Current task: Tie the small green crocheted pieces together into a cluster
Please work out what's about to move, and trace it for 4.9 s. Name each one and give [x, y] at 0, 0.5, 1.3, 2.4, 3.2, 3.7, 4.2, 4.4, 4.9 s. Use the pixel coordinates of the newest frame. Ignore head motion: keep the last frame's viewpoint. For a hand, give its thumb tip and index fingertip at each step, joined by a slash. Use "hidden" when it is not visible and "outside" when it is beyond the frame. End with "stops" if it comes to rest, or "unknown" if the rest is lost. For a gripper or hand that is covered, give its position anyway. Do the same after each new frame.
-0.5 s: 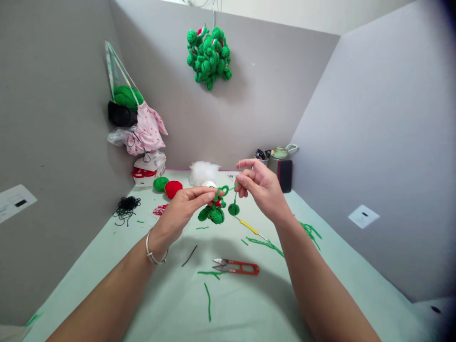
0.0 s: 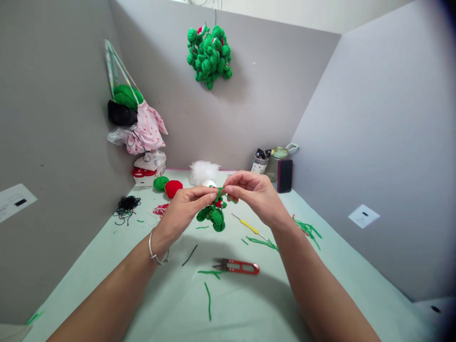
left hand: [220, 193]/[225, 192] [221, 194]/[226, 193] [221, 194]/[226, 194] [218, 191]/[218, 194] [219, 192]/[213, 200] [219, 195]/[215, 205] [223, 196]/[217, 206] [221, 195]/[215, 204] [218, 191]/[215, 199]
right hand: [225, 188]/[226, 190] [223, 188]/[225, 191] [223, 187]/[225, 192] [219, 187]/[220, 191] [228, 176]/[219, 175] [222, 194]/[210, 188] [222, 197]/[225, 204] [222, 197]/[225, 206] [224, 199]/[228, 207]

